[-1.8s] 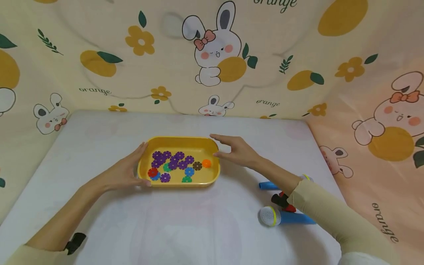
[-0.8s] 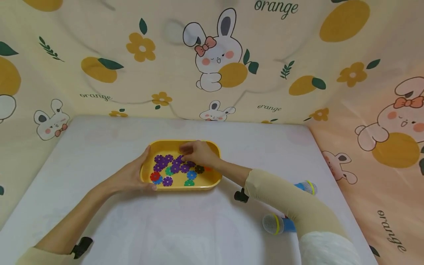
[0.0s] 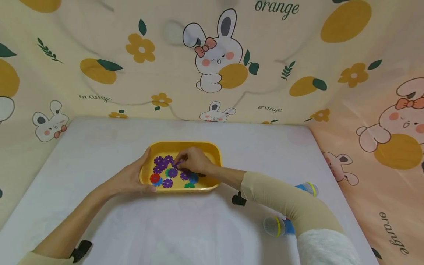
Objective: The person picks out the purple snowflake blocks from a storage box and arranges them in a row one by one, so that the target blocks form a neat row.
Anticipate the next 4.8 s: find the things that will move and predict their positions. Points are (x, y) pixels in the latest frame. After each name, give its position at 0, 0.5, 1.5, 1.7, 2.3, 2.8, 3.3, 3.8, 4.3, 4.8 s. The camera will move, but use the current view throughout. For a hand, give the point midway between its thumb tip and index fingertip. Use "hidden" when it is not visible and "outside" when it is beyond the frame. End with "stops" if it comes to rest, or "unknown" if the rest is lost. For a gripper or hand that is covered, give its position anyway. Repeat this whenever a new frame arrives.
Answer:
purple snowflake block: (178, 163) (185, 139) (191, 127) stops
purple snowflake block: (194, 170) (194, 170) (194, 170) (194, 170) (194, 170) (194, 170) (194, 170) (192, 169) (189, 156) (196, 131)
right hand: (180, 165) (187, 139) (195, 127) (196, 127) (197, 125) (198, 148) (195, 164) (192, 170) (188, 161) (196, 133)

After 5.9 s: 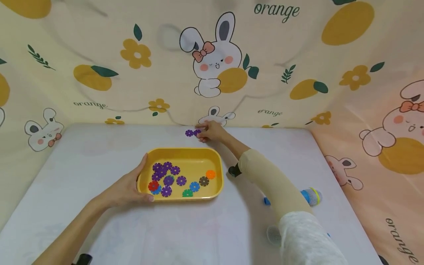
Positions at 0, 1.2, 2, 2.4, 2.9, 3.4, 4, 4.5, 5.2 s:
purple snowflake block: (182, 180) (182, 180) (180, 182) (181, 178) (191, 147) (204, 132) stops
right hand: (200, 131) (186, 169) (182, 183) (183, 175) (193, 145) (208, 132) (209, 133) (208, 132) (188, 146)

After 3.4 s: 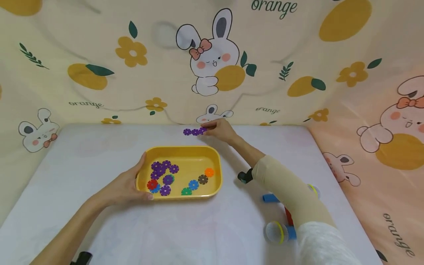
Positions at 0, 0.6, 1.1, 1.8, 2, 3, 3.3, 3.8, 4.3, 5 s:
purple snowflake block: (174, 169) (174, 169) (174, 169) (174, 169) (174, 169) (174, 172) (174, 160) (190, 139) (210, 129) (210, 131)
right hand: (206, 130) (207, 132) (207, 131) (186, 145) (181, 154) (175, 175) (174, 164) (191, 140) (210, 129) (213, 130)

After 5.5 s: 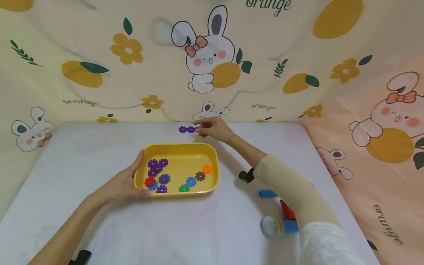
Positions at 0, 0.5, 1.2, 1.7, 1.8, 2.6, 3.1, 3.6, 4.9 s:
purple snowflake block: (163, 180) (163, 180) (163, 178) (164, 177) (165, 176) (183, 141) (209, 126) (215, 129) (214, 130)
right hand: (199, 128) (175, 153) (165, 180) (166, 175) (167, 173) (185, 138) (212, 126) (219, 129) (174, 149)

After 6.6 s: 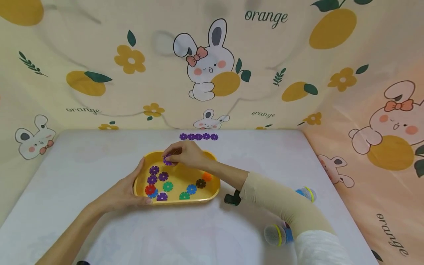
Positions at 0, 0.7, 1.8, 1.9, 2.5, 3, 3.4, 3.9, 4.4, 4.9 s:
purple snowflake block: (168, 160) (208, 132) (222, 135) stops
purple snowflake block: (163, 176) (163, 176) (163, 176) (163, 176) (163, 176) (163, 176) (166, 176) (166, 177) (169, 166) (189, 150)
right hand: (170, 158) (210, 132) (224, 134) (222, 132) (191, 142) (172, 166) (166, 174) (166, 179) (168, 165) (191, 150)

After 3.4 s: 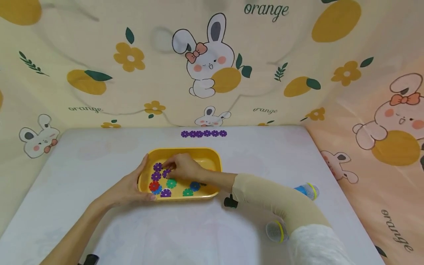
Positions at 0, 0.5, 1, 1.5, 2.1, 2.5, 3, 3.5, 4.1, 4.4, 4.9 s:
purple snowflake block: (166, 174) (166, 174) (169, 164) (190, 148) (218, 133) (229, 130) stops
right hand: (168, 172) (168, 176) (170, 162) (192, 147) (223, 132) (233, 129) (235, 131) (228, 130) (196, 145) (178, 155) (166, 160)

